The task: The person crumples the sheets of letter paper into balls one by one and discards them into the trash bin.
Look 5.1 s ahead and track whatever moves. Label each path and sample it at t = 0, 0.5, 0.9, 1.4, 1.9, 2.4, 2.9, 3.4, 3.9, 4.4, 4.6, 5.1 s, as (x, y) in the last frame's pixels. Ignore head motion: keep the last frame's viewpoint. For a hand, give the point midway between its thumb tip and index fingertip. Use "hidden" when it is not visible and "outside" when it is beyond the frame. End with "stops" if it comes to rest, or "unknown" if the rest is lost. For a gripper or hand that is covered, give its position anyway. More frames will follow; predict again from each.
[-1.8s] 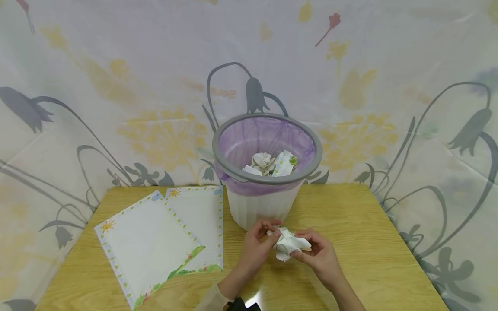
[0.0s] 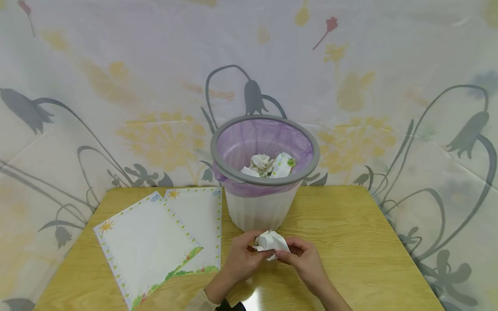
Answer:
crumpled letter paper ball: (272, 244) (271, 244) (270, 260) (270, 256) (273, 260) (275, 252) (271, 250) (270, 254) (271, 249) (272, 246) (270, 246) (268, 245)
left hand: (274, 242) (273, 243) (274, 257) (273, 254) (276, 259) (278, 248) (277, 244) (278, 250) (274, 244) (272, 243) (273, 243) (269, 243)
right hand: (279, 248) (283, 242) (274, 258) (272, 258) (272, 255) (275, 246) (272, 249) (273, 256) (278, 249) (281, 245) (279, 245) (276, 244)

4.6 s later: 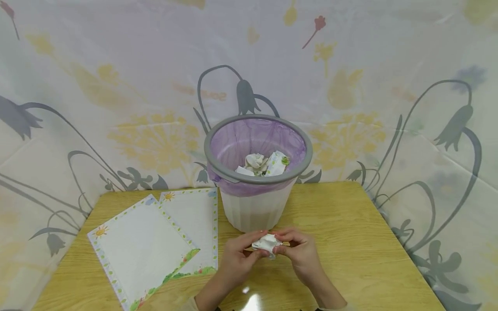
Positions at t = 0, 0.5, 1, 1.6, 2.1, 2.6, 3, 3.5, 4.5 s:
crumpled letter paper ball: (267, 244) (264, 243) (253, 238) (216, 221) (194, 203) (184, 184) (178, 161) (180, 142) hidden
left hand: (270, 241) (266, 241) (254, 236) (218, 219) (196, 203) (185, 184) (178, 162) (180, 141) unknown
right hand: (275, 243) (273, 242) (281, 232) (318, 183) (312, 153) (305, 148) stops

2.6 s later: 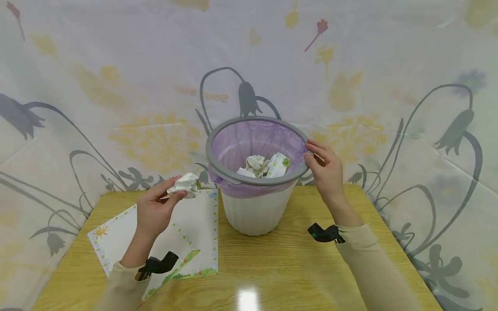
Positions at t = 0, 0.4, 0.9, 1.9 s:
crumpled letter paper ball: (185, 185) (180, 162) (182, 143) hidden
left hand: (186, 185) (180, 163) (182, 141) unknown

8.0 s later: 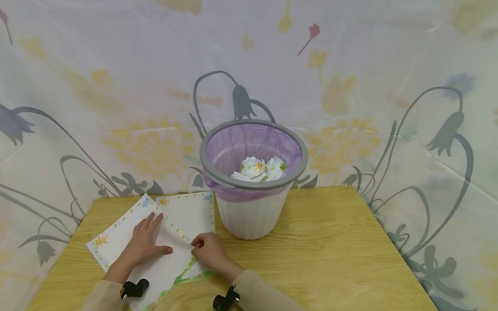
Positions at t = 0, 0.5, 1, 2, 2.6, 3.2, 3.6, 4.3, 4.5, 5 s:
letter paper with colorful border: (148, 257) (168, 259) (176, 256) (185, 257) (194, 265) (191, 267) (192, 265) (200, 254) (201, 252) (202, 240)
left hand: (171, 231) (165, 222) (152, 213) (178, 224) (203, 233) (214, 240) (215, 245) (214, 247) (215, 255) (203, 256)
right hand: (196, 248) (214, 232) (223, 236) (226, 234) (217, 234) (211, 232) (214, 234) (218, 237) (223, 235) (226, 227)

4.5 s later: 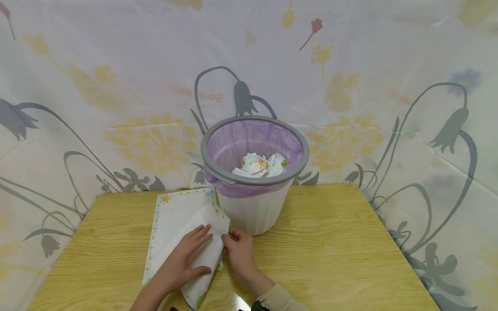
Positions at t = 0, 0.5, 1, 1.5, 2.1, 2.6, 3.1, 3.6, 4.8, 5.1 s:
letter paper with colorful border: (202, 247) (203, 235) (201, 239) (206, 238) (205, 236) (208, 237) (210, 236) (216, 235) (220, 235) (222, 237)
left hand: (216, 251) (204, 251) (200, 243) (210, 239) (211, 233) (211, 231) (213, 230) (219, 229) (225, 239) (229, 241)
right hand: (224, 231) (227, 224) (218, 238) (219, 251) (222, 244) (218, 238) (218, 235) (222, 229) (226, 231) (229, 231)

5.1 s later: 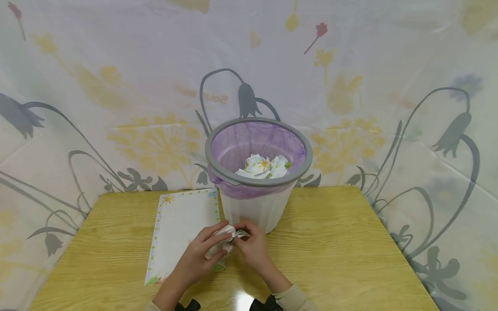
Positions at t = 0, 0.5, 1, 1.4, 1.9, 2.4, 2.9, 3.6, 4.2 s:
left hand: (232, 242) (220, 245) (218, 237) (219, 237) (219, 231) (212, 229) (213, 228) (220, 229) (220, 234)
right hand: (232, 232) (240, 226) (242, 229) (245, 232) (243, 233) (236, 234) (231, 235) (226, 242) (225, 240)

